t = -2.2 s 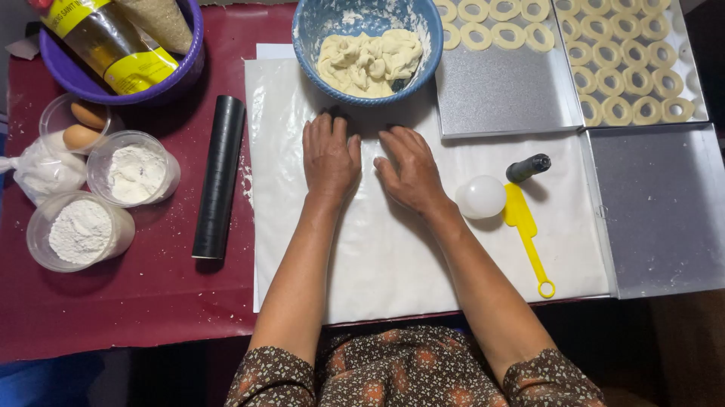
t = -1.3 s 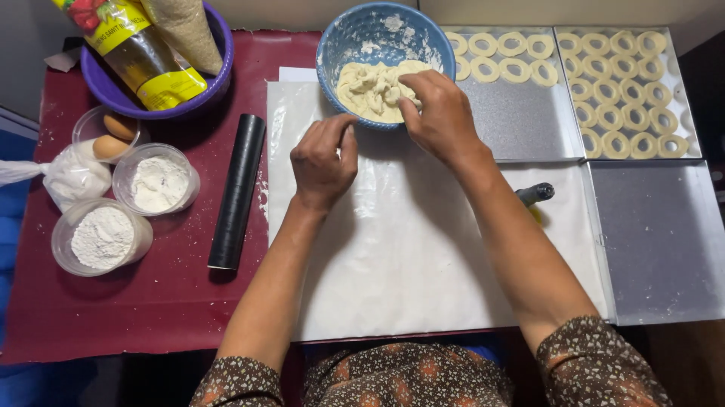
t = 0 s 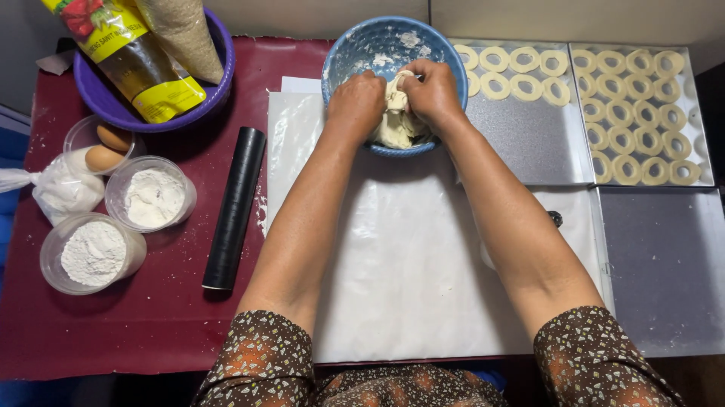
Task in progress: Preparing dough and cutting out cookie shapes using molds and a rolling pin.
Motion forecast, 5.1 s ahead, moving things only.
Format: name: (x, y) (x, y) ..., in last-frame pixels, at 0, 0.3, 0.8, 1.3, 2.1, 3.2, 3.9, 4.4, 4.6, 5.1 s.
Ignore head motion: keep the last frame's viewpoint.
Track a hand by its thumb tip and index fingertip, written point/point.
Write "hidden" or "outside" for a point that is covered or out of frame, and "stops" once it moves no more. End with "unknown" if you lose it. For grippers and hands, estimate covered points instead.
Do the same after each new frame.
small piece of dough: hidden hidden (401, 87) (416, 86) (417, 101) (428, 177) (410, 227) (398, 260) (393, 273) (390, 278)
left hand: (377, 93)/(378, 92) (380, 99)/(373, 100) (403, 135)/(383, 92) (399, 109)/(392, 97) (398, 128)/(386, 95) (414, 159)/(406, 126) (359, 239)/(375, 203) (355, 234)/(391, 214) (374, 253)/(406, 232) (362, 234)/(387, 210)
right hand: (399, 80)/(398, 79) (396, 109)/(389, 80) (401, 89)/(406, 92) (409, 82)/(412, 92) (424, 110)/(409, 97) (420, 182)/(416, 149) (383, 271)/(377, 207) (368, 294)/(380, 212) (394, 231)/(389, 187) (392, 242)/(387, 196)

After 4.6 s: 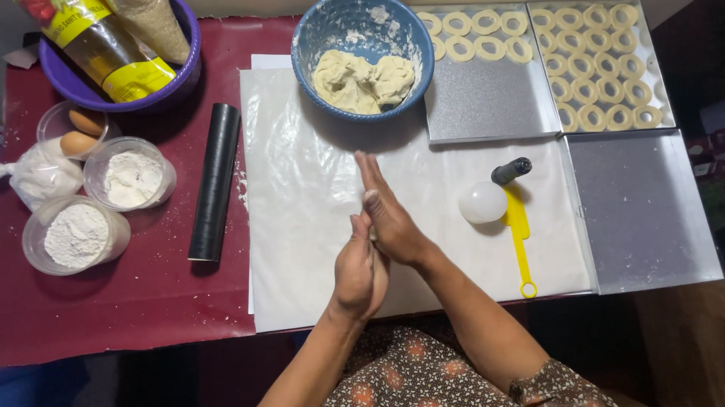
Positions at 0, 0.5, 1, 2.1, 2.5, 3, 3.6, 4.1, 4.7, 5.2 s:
small piece of dough: (373, 234) (370, 239) (369, 240) hidden hidden hidden (386, 242) (386, 236) (387, 227) (387, 236)
left hand: (352, 217)/(383, 196) (339, 199)/(363, 176) (331, 197)/(358, 175) (358, 210)/(387, 190) (363, 219)/(389, 200) (335, 195)/(358, 176) (364, 216)/(376, 196) (359, 210)/(373, 186) (355, 219)/(370, 207) (367, 231)/(383, 234)
right hand: (369, 193)/(362, 152) (368, 203)/(361, 160) (368, 204)/(363, 165) (368, 189)/(369, 150) (371, 205)/(365, 168) (363, 237)/(360, 184) (385, 198)/(375, 172) (372, 207)/(368, 172) (389, 237)/(384, 218) (401, 227)/(390, 225)

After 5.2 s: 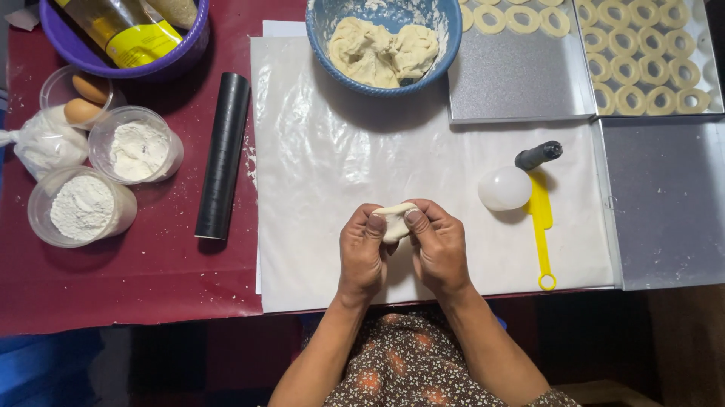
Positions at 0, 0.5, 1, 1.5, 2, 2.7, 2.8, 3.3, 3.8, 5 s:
small piece of dough: (394, 222) (388, 225) (398, 228) (398, 227) (381, 217) (393, 230) (392, 229) (393, 216) (382, 221) (369, 205)
left hand: (374, 216)/(390, 219) (365, 206)/(376, 212) (378, 205)/(387, 210) (378, 206)/(387, 211) (352, 193)/(360, 198) (368, 209)/(379, 216) (366, 210)/(380, 212) (361, 217)/(376, 220) (359, 202)/(368, 205) (362, 202)/(357, 186)
right hand: (410, 213)/(398, 209) (392, 240)/(392, 229) (400, 210)/(396, 218) (399, 209)/(391, 212) (389, 242)/(390, 236) (391, 212)/(384, 208) (389, 211)/(385, 212) (404, 205)/(399, 202) (388, 214)/(381, 210) (382, 201)/(386, 195)

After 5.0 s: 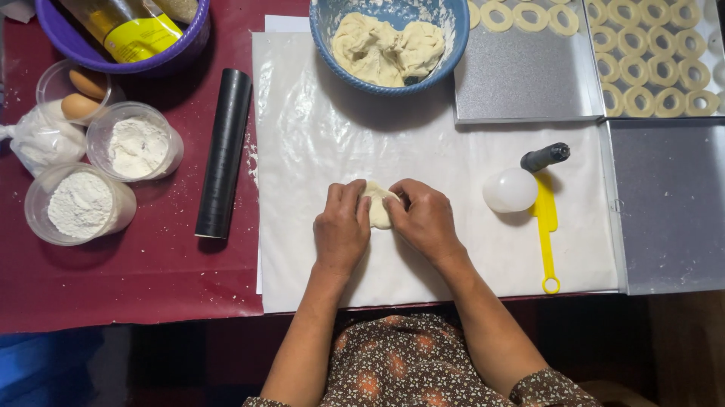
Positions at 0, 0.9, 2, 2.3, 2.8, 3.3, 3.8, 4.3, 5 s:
black rolling pin: (223, 153) (220, 148) (377, 197) (379, 194) (375, 224) (377, 229) (377, 191) (377, 230) (379, 197)
left hand: (368, 199)/(363, 183) (232, 181)/(197, 164) (359, 170)/(342, 141) (359, 170)/(335, 132) (363, 226)/(338, 184) (360, 231)/(345, 191) (357, 156)/(337, 120) (358, 238)/(337, 195) (358, 172)/(343, 135)
right hand: (388, 199)/(393, 193) (430, 206)/(430, 202) (389, 166)/(405, 150) (390, 168)/(413, 138) (393, 226)/(422, 182) (395, 233)/(423, 187) (392, 164)/(419, 132) (395, 247)/(428, 198) (397, 182)/(426, 144)

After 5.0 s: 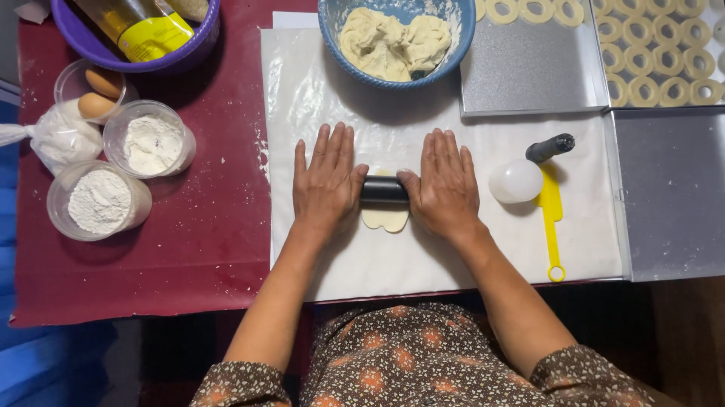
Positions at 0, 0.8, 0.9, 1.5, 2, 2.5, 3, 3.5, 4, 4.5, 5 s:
black rolling pin: (384, 189) (386, 220) (385, 230) (388, 187) (387, 213) (386, 248) (384, 193) (387, 189) (378, 219) (373, 238) (379, 195)
left hand: (363, 164)/(348, 128) (368, 233)/(345, 193) (365, 249)/(345, 210) (362, 168)/(348, 131) (362, 224)/(347, 184) (356, 266)/(346, 232) (356, 199)/(359, 169) (377, 151)/(369, 128) (355, 220)/(343, 175) (339, 249)/(332, 213) (357, 217)/(343, 185)
right hand: (402, 174)/(431, 135) (409, 235)/(445, 186) (411, 257)/(446, 208) (410, 176)/(439, 134) (409, 233)/(439, 185) (429, 276)/(434, 243) (419, 223)/(431, 184) (408, 191)/(430, 160) (387, 261)/(409, 211) (402, 273)/(400, 238) (399, 172)/(405, 162)

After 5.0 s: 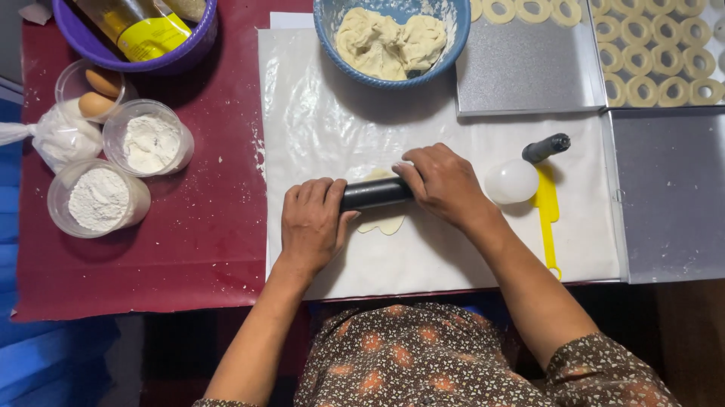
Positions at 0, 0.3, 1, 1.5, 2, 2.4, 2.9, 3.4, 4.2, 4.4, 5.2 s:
black rolling pin: (377, 192) (375, 190) (382, 230) (380, 221) (370, 173) (372, 178) (380, 219) (378, 232) (245, 145) stops
white dome-shaped cookie mold: (512, 181) (512, 181) (512, 181) (512, 181) (512, 181) (512, 181) (512, 181) (512, 181) (512, 171) (512, 171) (384, 193)
left hand: (356, 214)/(342, 183) (362, 212)/(342, 179) (372, 248)/(354, 208) (363, 235)/(346, 201) (348, 142)/(336, 130) (351, 152)/(333, 124) (357, 239)/(341, 197) (348, 264)/(335, 233) (263, 186)/(231, 173) (266, 187)/(227, 163) (335, 170)/(316, 140)
right hand: (397, 169)/(403, 160) (394, 155)/(403, 157) (399, 258)/(433, 210) (397, 250)/(418, 203) (384, 148)/(404, 117) (387, 159)/(412, 121) (398, 252)/(428, 201) (419, 273)/(426, 238) (490, 189)/(526, 156) (493, 183)/(527, 151) (379, 217)/(381, 175)

